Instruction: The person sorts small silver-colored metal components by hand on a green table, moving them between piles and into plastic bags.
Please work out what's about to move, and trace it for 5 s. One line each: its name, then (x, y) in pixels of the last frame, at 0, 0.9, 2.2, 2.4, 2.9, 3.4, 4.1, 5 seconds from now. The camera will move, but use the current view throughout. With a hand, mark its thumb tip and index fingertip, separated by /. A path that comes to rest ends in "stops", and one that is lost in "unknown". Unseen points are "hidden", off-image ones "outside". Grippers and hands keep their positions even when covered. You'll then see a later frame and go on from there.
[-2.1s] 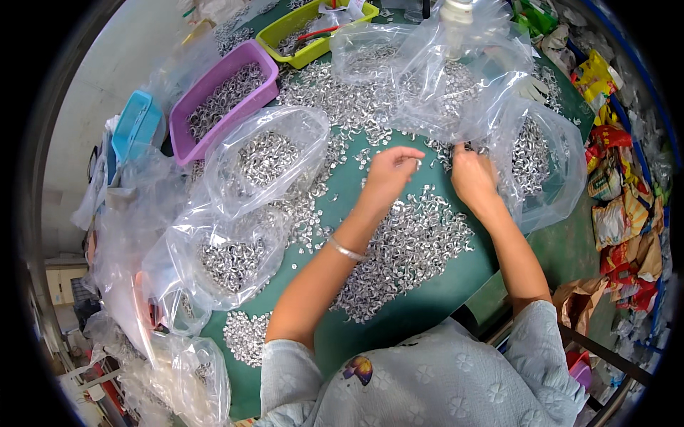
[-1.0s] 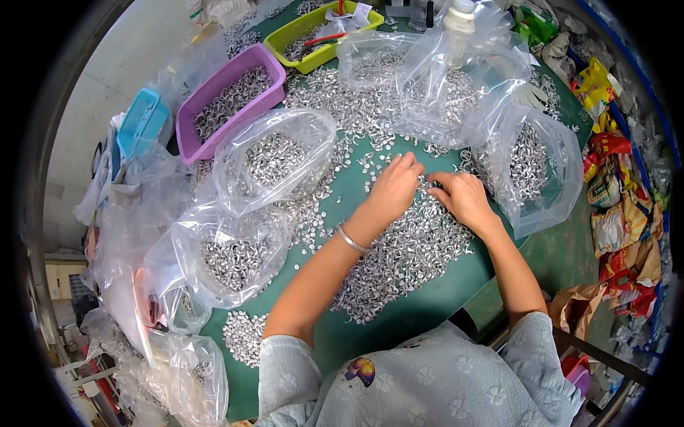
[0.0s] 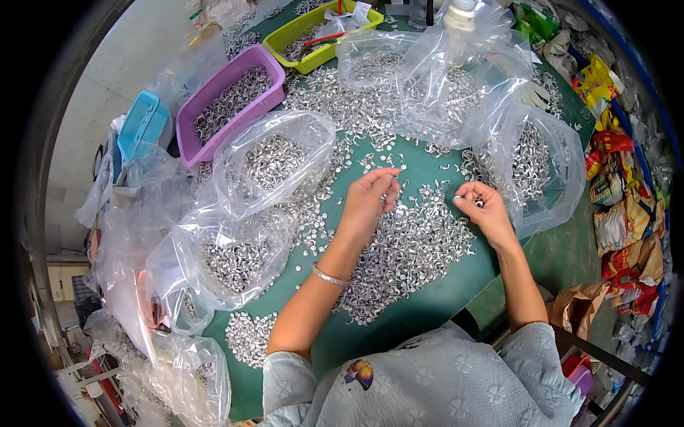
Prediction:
large pile of silver metal components: (406, 252) (406, 252) (406, 252) (406, 252) (406, 252) (406, 252) (390, 251) (404, 247)
handful of curved silver metal pieces: (477, 202) hidden (431, 267) (409, 301) (377, 330) (411, 293) (437, 243) (473, 262)
small bunch of silver metal bits: (385, 196) hidden hidden (381, 336) hidden hidden hidden hidden
left hand: (391, 177)/(403, 176) (428, 155)/(425, 147) (249, 355)/(250, 339) (368, 323)/(384, 311) (369, 309)/(386, 313) (361, 303)/(360, 294) (373, 263)/(364, 239) (372, 274)/(375, 250)
right hand: (458, 202)/(458, 197) (451, 166)/(455, 167) (421, 250)/(404, 239) (402, 286)/(391, 288) (402, 308)/(389, 299) (401, 274)/(394, 277) (430, 219)/(429, 234) (478, 230)/(478, 222)

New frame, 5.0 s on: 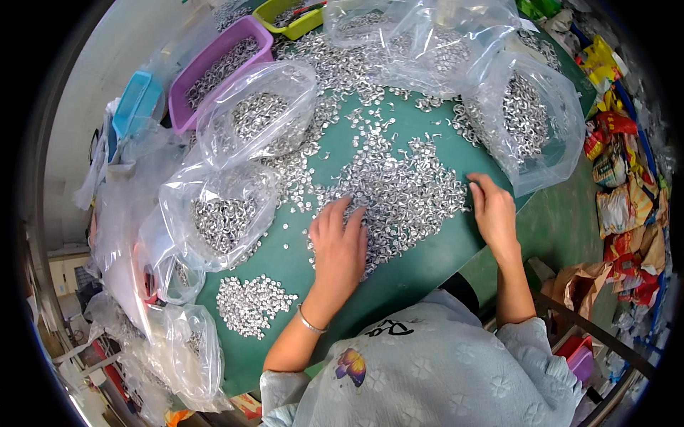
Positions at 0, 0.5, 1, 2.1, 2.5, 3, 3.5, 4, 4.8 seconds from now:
large pile of silver metal components: (393, 203) (385, 204) (386, 204) (386, 221) (388, 214) (395, 212) (391, 214) (392, 215) (369, 205)
handful of curved silver metal pieces: (468, 219) (488, 231) (489, 214) (457, 189) (444, 180) hidden hidden hidden (459, 158)
left hand: (361, 232)/(363, 206) (383, 228)/(399, 201) (392, 237)/(391, 207) (364, 198)/(388, 177) (366, 194)/(383, 171) (386, 187)/(383, 159) (394, 149)/(400, 128) (392, 156)/(397, 137) (377, 160)/(382, 144)
right hand: (473, 188)/(473, 180) (476, 207)/(473, 208) (487, 180)/(473, 188) (406, 169)/(405, 167) (426, 164)/(416, 165) (450, 129)/(448, 123) (436, 129)/(434, 119) (434, 148)/(425, 136) (451, 134)/(448, 144)

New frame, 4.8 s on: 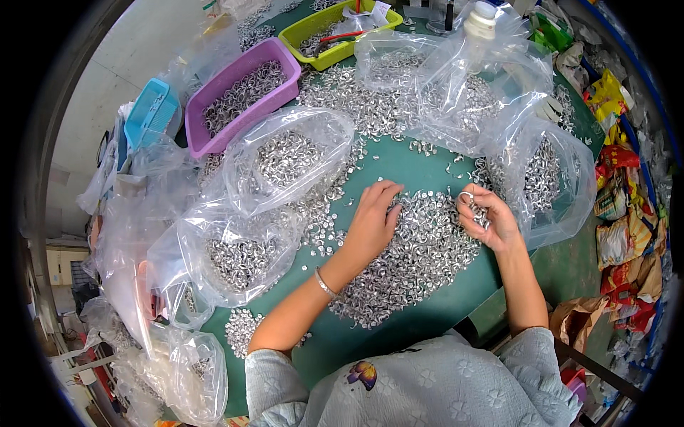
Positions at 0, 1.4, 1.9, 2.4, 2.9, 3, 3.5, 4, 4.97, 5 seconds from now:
handful of curved silver metal pieces: (478, 213) (453, 234) (449, 248) (438, 252) (444, 267) (445, 268) hidden hidden hidden hidden
left hand: (399, 209)/(406, 194) (424, 229)/(428, 218) (433, 247)/(435, 235) (423, 254)/(423, 240) (199, 373)/(196, 373) (195, 371)/(192, 371) (212, 354)/(200, 349) (390, 222)/(386, 195) (402, 259)/(399, 230) (402, 255)/(399, 225)
right hand: (473, 190)/(469, 200) (458, 211)/(437, 206) (446, 218)/(432, 217) (438, 217)/(428, 227) (438, 228)/(438, 250) (439, 230)/(440, 252) (536, 181)/(531, 191) (502, 201)/(503, 188) (457, 212)/(455, 198) (450, 212)/(448, 196)

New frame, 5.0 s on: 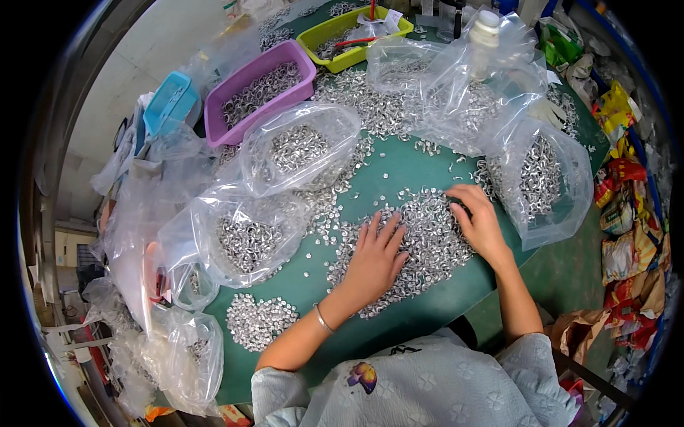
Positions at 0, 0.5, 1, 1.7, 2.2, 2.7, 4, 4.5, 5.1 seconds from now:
large pile of silver metal components: (411, 246) (397, 252) stops
few silver metal rings: hidden hidden hidden hidden (410, 283) hidden (315, 327) (397, 299) (427, 286)
left hand: (403, 250)/(400, 220) (390, 268)/(383, 236) (376, 292)/(357, 264) (361, 326)/(353, 307) (350, 292)/(346, 277) (379, 298)/(398, 296) (323, 328)/(328, 306) (395, 293)/(405, 280) (422, 270)/(441, 263)
right hand: (451, 210)/(449, 194) (426, 244)/(420, 217) (408, 270)/(403, 239) (390, 310)/(385, 298) (418, 285)/(407, 276) (397, 314)/(389, 309) (443, 272)/(442, 264) (458, 216)/(459, 207) (440, 298)/(431, 280)

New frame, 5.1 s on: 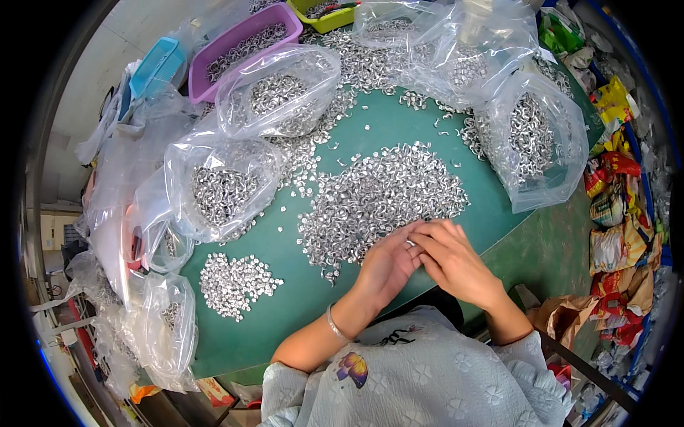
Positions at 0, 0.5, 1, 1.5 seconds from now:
large pile of silver metal components: (379, 203) (379, 203) (379, 204) (384, 182)
left hand: (405, 225)/(426, 221) (441, 247)/(449, 225) (346, 280)/(327, 248) (370, 221)/(352, 187)
right hand: (424, 257)/(414, 236) (523, 177)/(519, 170) (381, 273)/(362, 243) (378, 220)/(360, 186)

